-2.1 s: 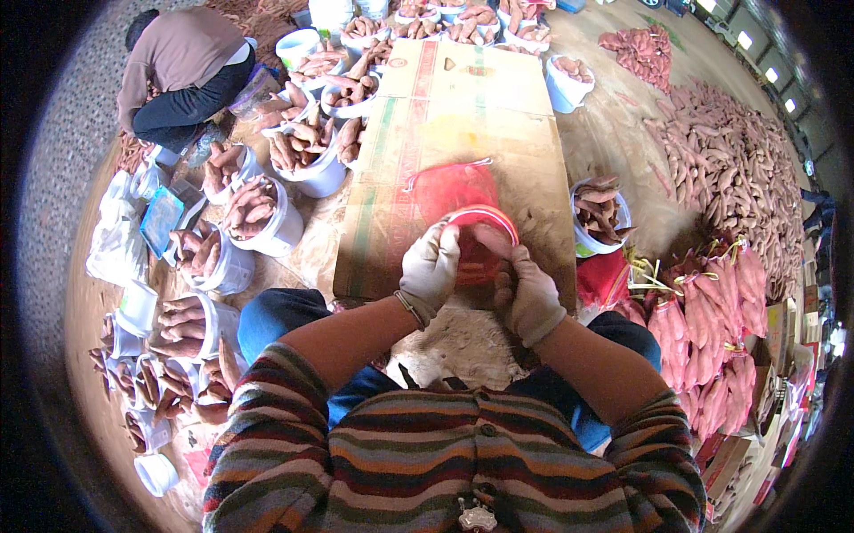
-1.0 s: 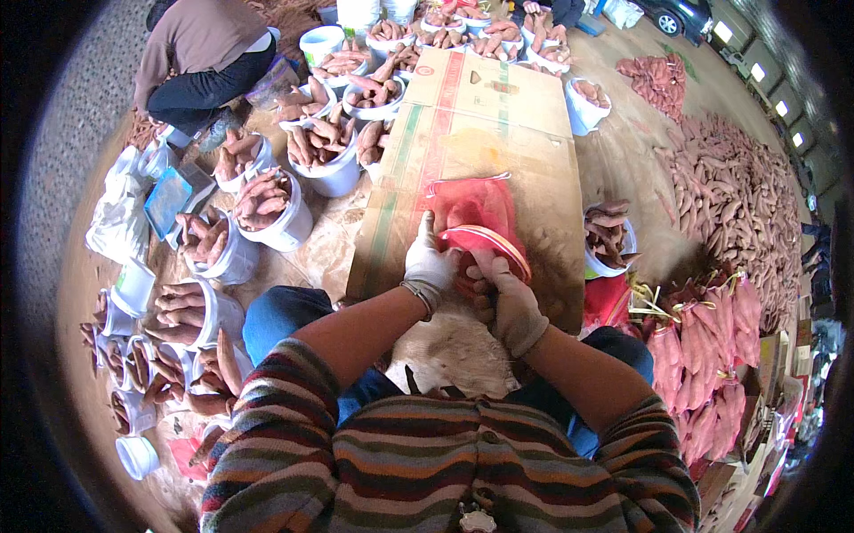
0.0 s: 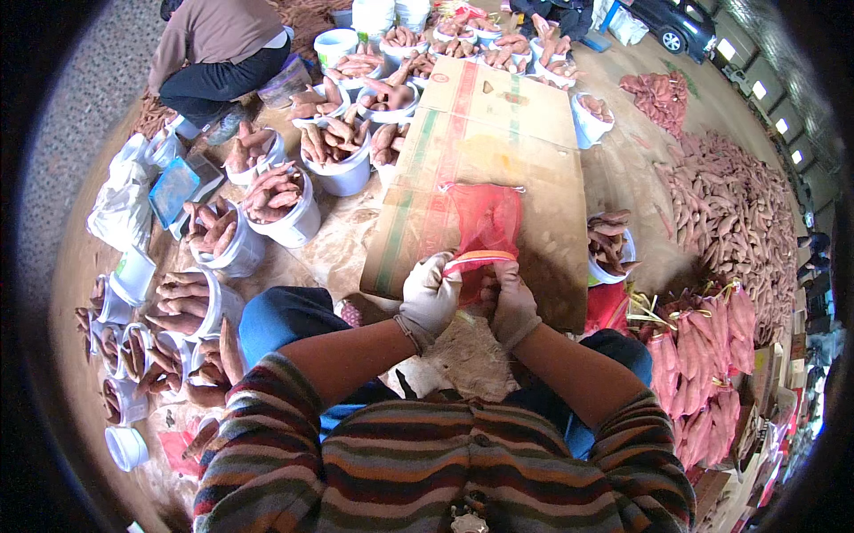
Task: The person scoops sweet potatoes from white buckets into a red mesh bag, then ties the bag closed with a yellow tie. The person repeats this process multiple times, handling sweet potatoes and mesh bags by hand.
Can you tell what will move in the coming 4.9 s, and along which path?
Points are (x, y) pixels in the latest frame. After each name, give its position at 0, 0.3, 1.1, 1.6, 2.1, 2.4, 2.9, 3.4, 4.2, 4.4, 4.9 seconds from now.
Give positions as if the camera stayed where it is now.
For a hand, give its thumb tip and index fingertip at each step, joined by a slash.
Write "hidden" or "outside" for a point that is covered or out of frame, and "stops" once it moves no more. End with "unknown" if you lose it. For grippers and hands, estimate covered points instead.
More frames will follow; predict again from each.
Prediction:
red mesh bag: (484, 229) (490, 221) (494, 228) (498, 234) (506, 232) (508, 237) (508, 238) (513, 239) (514, 240) (511, 234) (508, 224)
handful of sweet potatoes: hidden hidden hidden hidden hidden hidden hidden (605, 229) (592, 277) (538, 304) (521, 234)
left hand: (456, 266)/(455, 260) (468, 277)/(470, 281) (451, 226)/(457, 231) (457, 215)/(468, 238) (481, 222)/(502, 233) (485, 233)/(501, 246) (485, 239)/(498, 252) (494, 247)/(509, 257) (504, 249)/(513, 258) (509, 258)/(516, 265) (524, 281)/(526, 269)
right hand: (508, 258)/(490, 269) (505, 235)/(491, 244) (500, 280)/(540, 266) (525, 276)/(535, 272) (590, 263)/(584, 247) (625, 226)/(631, 237) (611, 242)/(623, 219) (612, 241)/(619, 224) (601, 306)/(581, 291) (547, 331)/(529, 305) (508, 279)/(499, 270)

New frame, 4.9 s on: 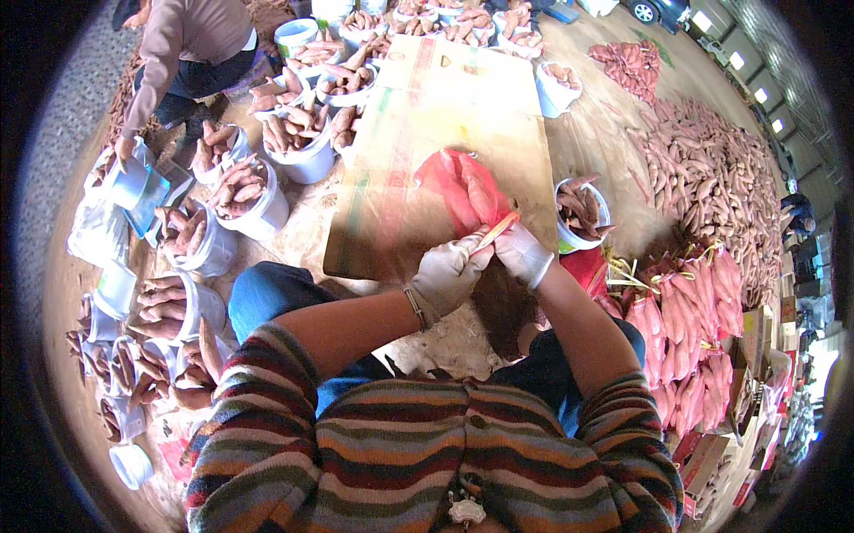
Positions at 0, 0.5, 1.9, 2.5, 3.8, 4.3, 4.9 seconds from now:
red mesh bag: (467, 193) (468, 184) (458, 192) (462, 202) (471, 208) (469, 206) (448, 199)
tapered sweet potato: hidden hidden hidden hidden (574, 204) (598, 189) (479, 257)
left hand: (487, 249)/(489, 238) (479, 242)/(481, 233) (470, 246)/(476, 240) (437, 239)/(448, 242) (445, 231)/(443, 236) (454, 239)/(457, 254) (430, 217)/(440, 217)
right hand: (473, 250)/(463, 241) (477, 196)/(486, 186) (459, 218)/(454, 207) (462, 238)/(473, 243) (586, 205)/(589, 207) (623, 216)/(601, 216) (519, 265)/(521, 289)

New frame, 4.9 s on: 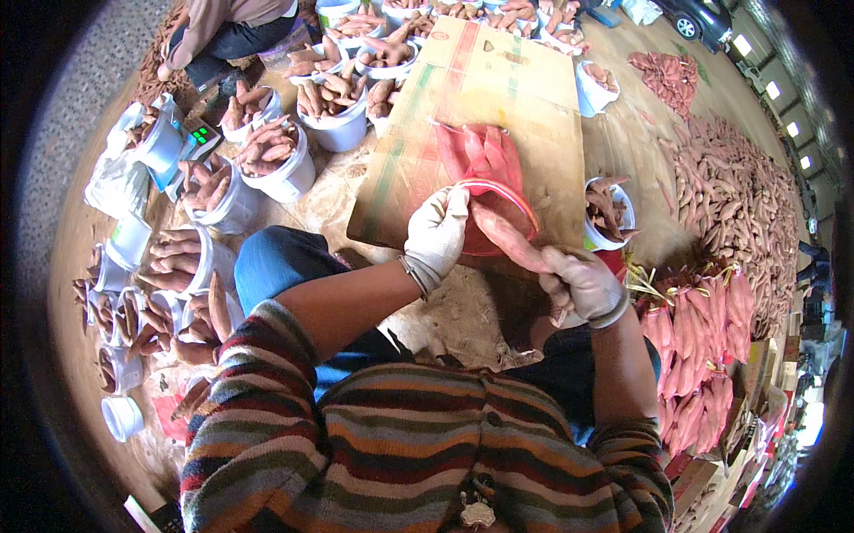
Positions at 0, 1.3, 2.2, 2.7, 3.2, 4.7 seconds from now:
red mesh bag: (483, 176) (488, 176) (502, 183) (493, 177) (487, 179) (483, 168)
tapered sweet potato: (508, 237) (502, 157) hidden hidden hidden hidden
long curved sweet potato: hidden hidden (604, 209) (603, 205) (605, 239) (521, 222)
left hand: (463, 192)/(473, 193) (473, 205)/(479, 213) (479, 209)/(488, 218) (491, 215)/(501, 215) (495, 196)/(496, 211) (472, 163)/(482, 173)
right hand: (547, 250)/(546, 275) (492, 219)/(516, 209) (610, 234)/(609, 235) (600, 212)/(608, 202) (658, 201)/(648, 184) (546, 268)/(547, 273)

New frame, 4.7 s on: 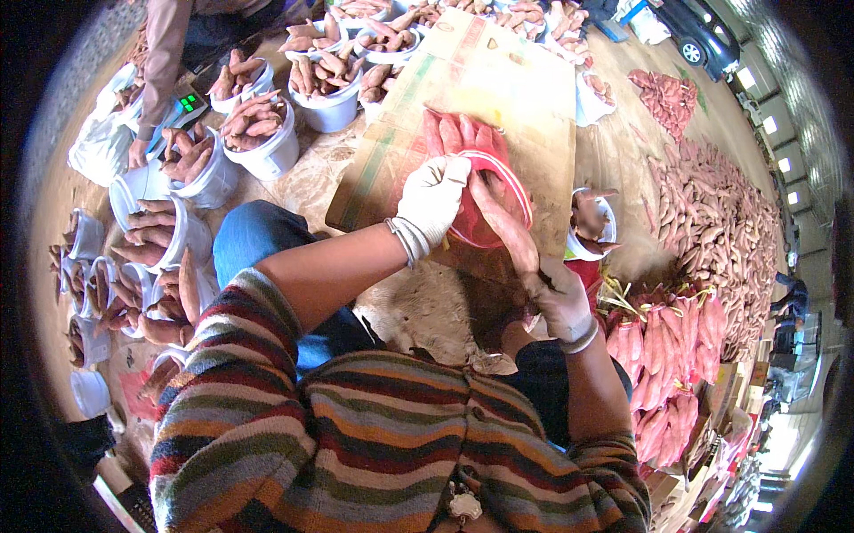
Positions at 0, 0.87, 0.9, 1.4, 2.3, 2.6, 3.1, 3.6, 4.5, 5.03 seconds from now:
red mesh bag: (474, 167) (465, 144) (464, 144) (482, 165) (493, 170) (501, 165) (492, 167) (471, 163) (461, 156) (461, 149)
long curved sweet potato: (506, 227) (468, 140) (467, 140) hidden hidden hidden hidden hidden hidden hidden
long slender sweet potato: hidden hidden hidden hidden (586, 212) (593, 197) (625, 197) (552, 250) (486, 180) (468, 150)
left hand: (463, 161)/(472, 172) (480, 203)/(487, 208) (479, 201)/(485, 208) (475, 190)/(483, 195) (449, 192)/(455, 210) (474, 191)/(480, 208) (460, 202)/(466, 218) (480, 198)/(488, 201) (481, 205)/(491, 197) (474, 219)/(470, 205)
right hand: (527, 275)/(527, 280) (473, 168)/(481, 175) (473, 170)/(480, 175) (483, 222)/(517, 219) (589, 212)/(599, 216) (598, 185)/(608, 197) (659, 214)/(651, 213) (624, 283)/(607, 268) (464, 223)/(460, 205) (448, 162)/(453, 155)

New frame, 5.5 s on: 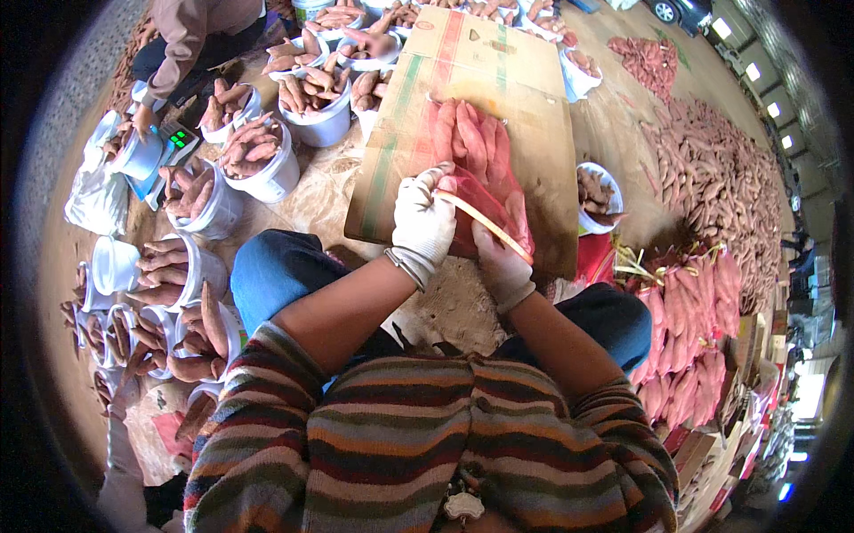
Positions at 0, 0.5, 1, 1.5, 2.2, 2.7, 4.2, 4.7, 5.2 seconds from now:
red mesh bag: (478, 167) (479, 167) (503, 177) (509, 177) (499, 170) (497, 174) (492, 161) stops
plump sweet potato: hidden hidden hidden hidden (600, 186) (607, 217) (504, 140) (496, 143) (486, 134)
left hand: (451, 180)/(451, 172) (456, 193)/(461, 177) (481, 170)/(495, 199) (487, 178)/(497, 201) (507, 209)/(520, 223) (502, 190)/(519, 200) (538, 241)/(540, 233) (534, 236)/(542, 234) (529, 250)/(531, 247)
right hand: (476, 225)/(504, 193) (488, 215)/(495, 192) (519, 229)/(498, 213) (613, 197)/(612, 197) (602, 179)/(612, 180) (645, 243)/(628, 234) (521, 139)/(487, 122) (516, 156)/(500, 167) (497, 144)/(493, 150)

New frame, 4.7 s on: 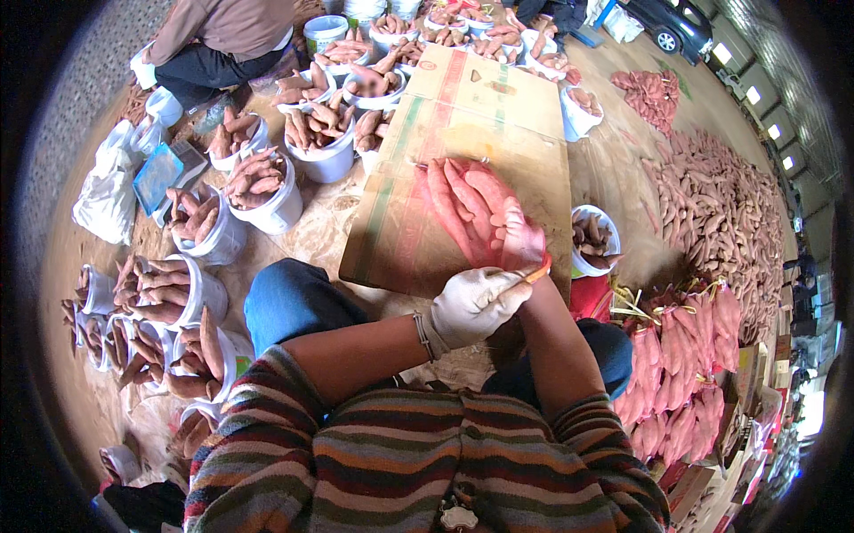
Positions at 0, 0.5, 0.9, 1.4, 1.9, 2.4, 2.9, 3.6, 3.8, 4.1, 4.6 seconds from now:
red mesh bag: (478, 213) (475, 213) (481, 211) (480, 210) (479, 216) (487, 221) (504, 224) (506, 223) (507, 228) (506, 229) (496, 228)
white bucket of sweet potatoes: (594, 241) (594, 241) (594, 241) (594, 241) (594, 241) (594, 241) (594, 241) (586, 259) (584, 282) stops
plump sweet potato: (490, 191) (480, 181) (482, 176) (489, 171) (490, 179) (508, 185) (521, 183) (523, 182) (525, 186) (526, 188) (515, 188)
small sweet potato: hidden hidden hidden hidden hidden hidden hidden hidden hidden (569, 296) (613, 280)
left hand: (520, 287)/(528, 285) (514, 301)/(517, 297) (503, 285)/(495, 300) (483, 295)/(479, 310) (486, 305)/(476, 319) (457, 263)/(463, 286) (479, 261)/(474, 297) (493, 256)/(508, 277) (483, 250)/(479, 283) (493, 250)/(491, 280) (480, 243)/(473, 280)
right hand: (509, 204)/(494, 213) (490, 192)/(486, 197) (509, 191)/(497, 191) (460, 193)/(479, 167) (448, 192)/(475, 171) (460, 228)/(468, 188) (617, 250)/(620, 253) (562, 294)/(561, 292) (565, 308)/(571, 302) (569, 314)/(575, 315) (630, 283)/(635, 288)

